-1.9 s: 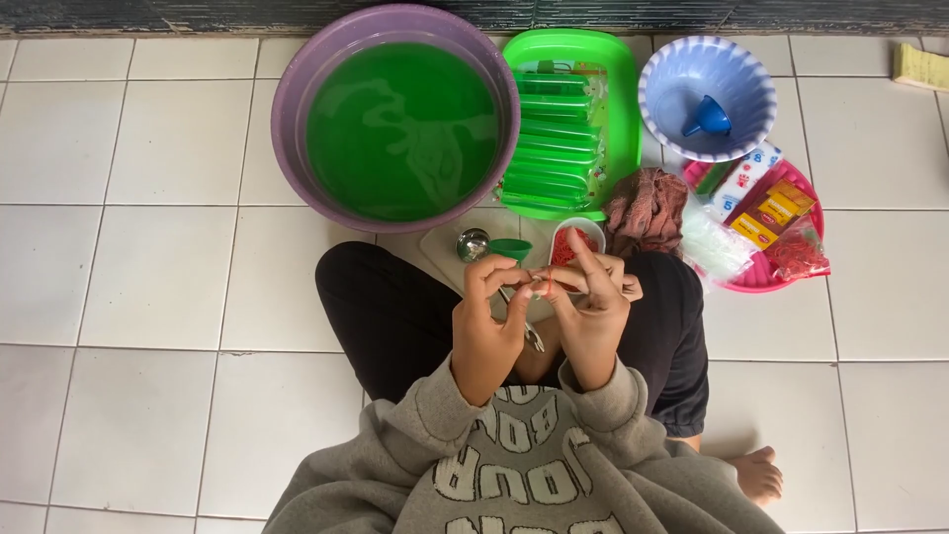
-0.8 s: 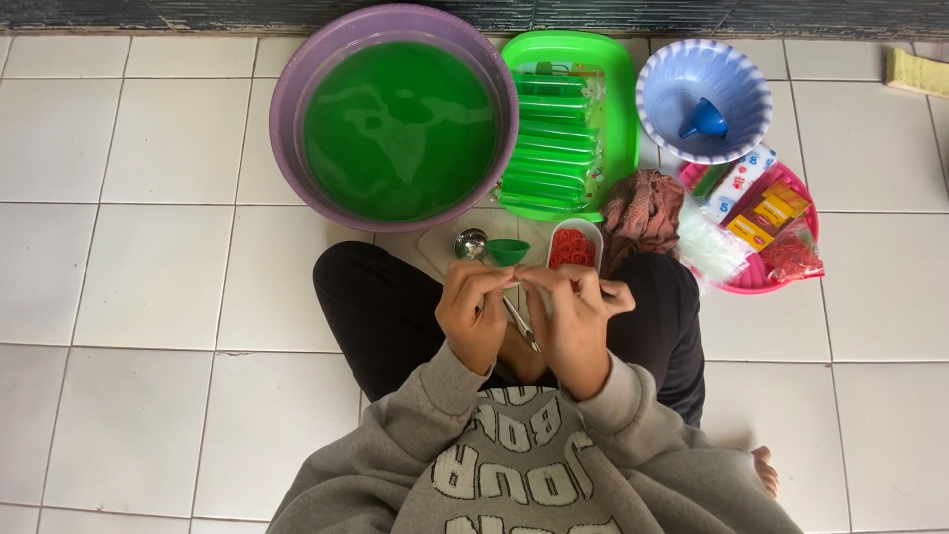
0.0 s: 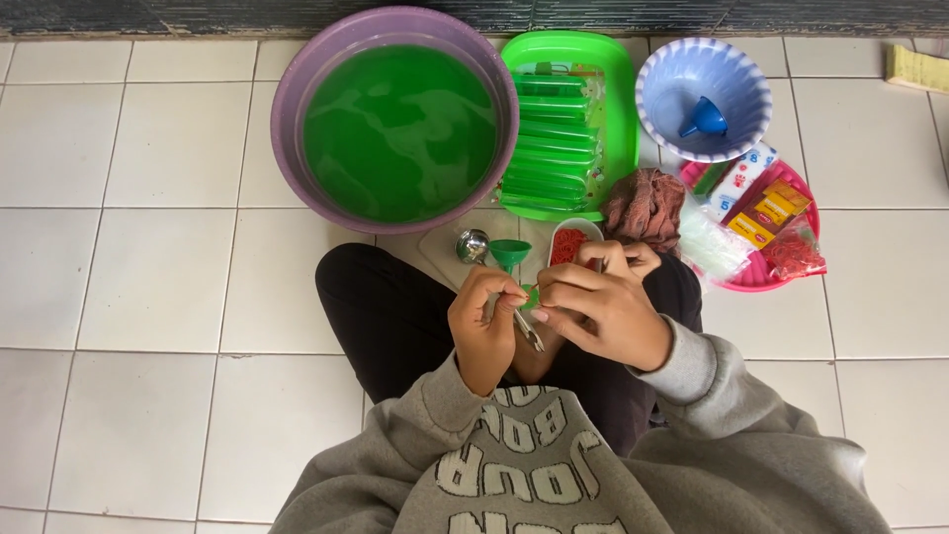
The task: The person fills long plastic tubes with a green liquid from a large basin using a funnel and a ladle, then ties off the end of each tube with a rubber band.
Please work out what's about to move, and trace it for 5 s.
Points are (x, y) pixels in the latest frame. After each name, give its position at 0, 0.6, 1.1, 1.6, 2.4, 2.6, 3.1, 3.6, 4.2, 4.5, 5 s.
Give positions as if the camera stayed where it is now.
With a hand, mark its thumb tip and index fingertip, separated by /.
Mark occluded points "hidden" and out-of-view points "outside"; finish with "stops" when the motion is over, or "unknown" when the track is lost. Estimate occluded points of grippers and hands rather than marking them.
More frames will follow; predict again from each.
green filled plastic tube: (529, 297) (513, 277) (518, 293) (515, 291) (502, 304) (498, 293) (508, 310) (496, 320) (511, 277) (436, 298) (471, 285)
left hand: (520, 283)/(522, 297) (504, 278)/(522, 283) (496, 273)/(511, 286) (496, 270)/(510, 283) (487, 275)/(484, 284) (480, 279)/(473, 287) (499, 281)/(504, 272) (485, 273)/(488, 286) (503, 272)/(519, 280) (514, 266)/(529, 270) (521, 273)/(496, 252)
right hand: (534, 308)/(543, 308) (540, 273)/(520, 285) (524, 279)/(526, 275) (530, 275)/(519, 271) (507, 288)/(508, 277) (509, 293)/(510, 265) (517, 283)/(518, 281) (512, 304)/(502, 319) (558, 262)/(538, 274) (534, 280)/(506, 270) (518, 290)/(516, 276)

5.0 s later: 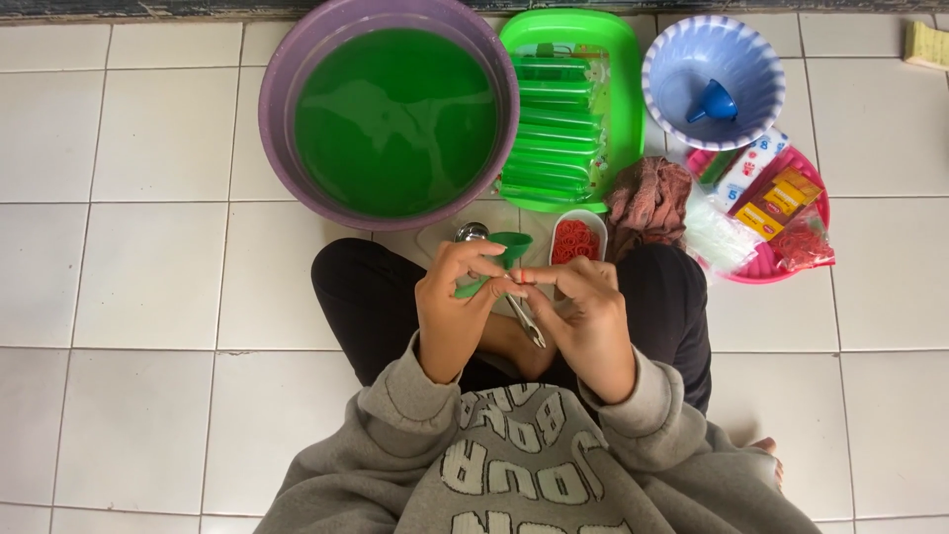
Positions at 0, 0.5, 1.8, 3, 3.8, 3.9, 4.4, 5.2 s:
green filled plastic tube: (473, 286) (511, 320) (479, 290) (532, 295) (508, 301) (507, 302) (521, 288) (545, 249)
red rubber band: (522, 276) (533, 275) hidden (547, 280) (531, 286) (527, 290) hidden hidden
left hand: (525, 274)/(500, 252) (530, 272)/(519, 263) (507, 270)/(505, 268) (511, 285)/(531, 297) (502, 275)/(479, 264) (502, 276)/(479, 262) (516, 281)/(495, 273) (499, 233)/(502, 231)
right hand: (523, 291)/(520, 277) (530, 280)/(527, 273) (507, 294)/(502, 268) (559, 286)/(571, 256) (512, 292)/(537, 254) (519, 294)/(538, 283) (528, 299)/(533, 303) (570, 274)/(558, 258)

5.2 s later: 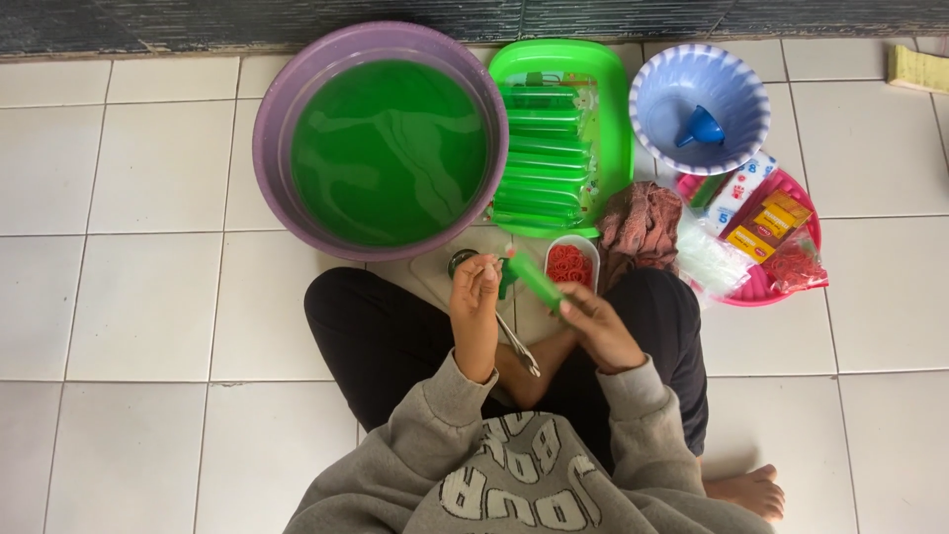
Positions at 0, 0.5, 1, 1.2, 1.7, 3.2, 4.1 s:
green filled plastic tube: (535, 279) (575, 127) (545, 128) (549, 137) hidden hidden hidden
clear plastic tube: hidden hidden hidden hidden hidden (592, 293) (553, 292)
left hand: (488, 266)/(492, 263) (558, 201)/(552, 184) (577, 190)/(568, 149) (570, 195)/(562, 156) (592, 263)/(590, 235) (584, 298)/(581, 295) (535, 248)/(508, 226)
right hand: (562, 302)/(550, 286) (593, 145)/(592, 123) (565, 138)/(550, 126) (577, 146)/(569, 129) (638, 230)/(638, 219) (619, 280)/(627, 277) (564, 314)/(579, 316)

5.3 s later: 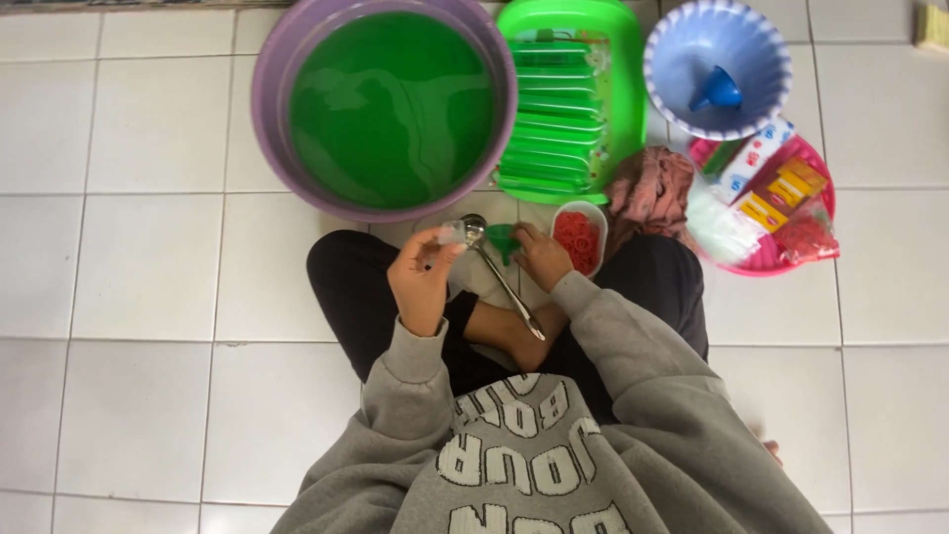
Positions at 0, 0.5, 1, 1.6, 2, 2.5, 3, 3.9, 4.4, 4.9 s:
clear plastic tube: (452, 236) (465, 267) hidden hidden hidden hidden hidden hidden hidden hidden
green funnel: (503, 239) (504, 222) (467, 268) (442, 253) (417, 224) (428, 218) stops
metal ladle: (501, 277) (501, 277) (501, 277) (512, 277) (570, 197) (404, 118) (413, 51) (366, 149) (409, 100) (452, 75)
left hand: (463, 240)/(444, 229) (480, 266)/(466, 253) (479, 268)/(440, 232) (443, 254)/(407, 230) (417, 234)/(392, 206) (441, 230)/(414, 210) (437, 223)/(415, 211) (442, 233)/(420, 212) (437, 238)/(416, 213) (440, 230)/(418, 213)
right hand: (514, 255)/(511, 235) (530, 243)/(540, 237) (499, 297)/(489, 291) (528, 300)/(535, 294) (607, 242)/(625, 255) (443, 134)/(443, 129) (445, 68)/(426, 55) (376, 157)/(389, 163) (427, 92)/(433, 94) (464, 107)/(473, 77)

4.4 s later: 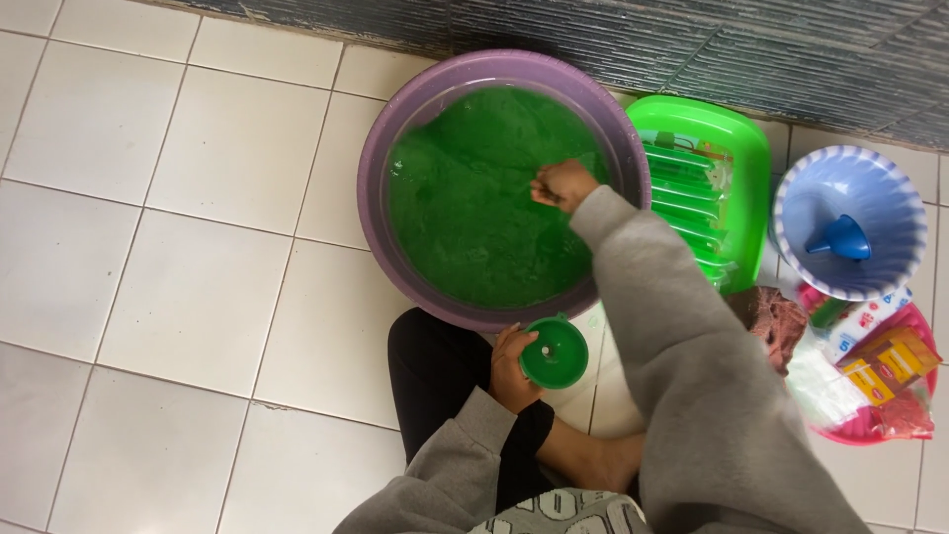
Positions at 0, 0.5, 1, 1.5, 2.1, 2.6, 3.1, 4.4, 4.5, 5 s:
metal ladle: (522, 179) (580, 170) (492, 193) (548, 272) (610, 190) (498, 207) (606, 269) (550, 269) (591, 268) (641, 257)
left hand: (557, 370)/(534, 333) (558, 357)/(537, 335) (558, 355)/(541, 337) (554, 355)/(542, 336) (557, 358)/(545, 335) (560, 356)/(545, 336) (552, 354)/(547, 335) (545, 346)/(546, 328) (545, 349)/(546, 330) (540, 367)/(541, 345)
right hand: (540, 173)/(541, 172) (580, 200)/(594, 169) (512, 216)/(495, 195) (592, 283)/(551, 269) (626, 205)/(619, 185) (528, 225)/(502, 207) (629, 269)/(620, 272) (574, 270)/(571, 275) (601, 272)/(609, 277) (660, 268)/(646, 260)

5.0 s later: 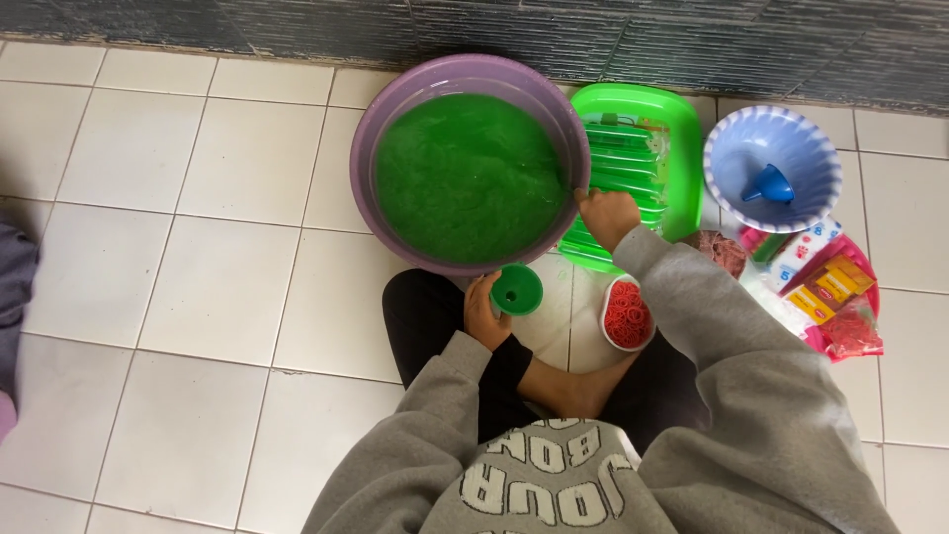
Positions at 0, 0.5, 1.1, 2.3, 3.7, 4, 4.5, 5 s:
green funnel: (515, 291) (515, 310) (521, 283) (514, 235) (518, 244) (522, 232) stops
metal ladle: (566, 188) (547, 222) (575, 213) (610, 192) (596, 184) (595, 204) stops
left hand: (503, 297)/(497, 273) (510, 322)/(492, 293) (523, 307)/(489, 261) (512, 247)/(482, 213) (514, 257)/(492, 219) (528, 247)/(498, 205) (519, 235)/(490, 195) (517, 240)/(490, 200)
right hand: (596, 209)/(586, 206) (580, 231)/(581, 236) (609, 209)/(607, 213) (675, 250)/(690, 246) (652, 178)/(639, 181) (683, 204)/(661, 205) (684, 234)/(668, 217) (682, 239)/(685, 210)

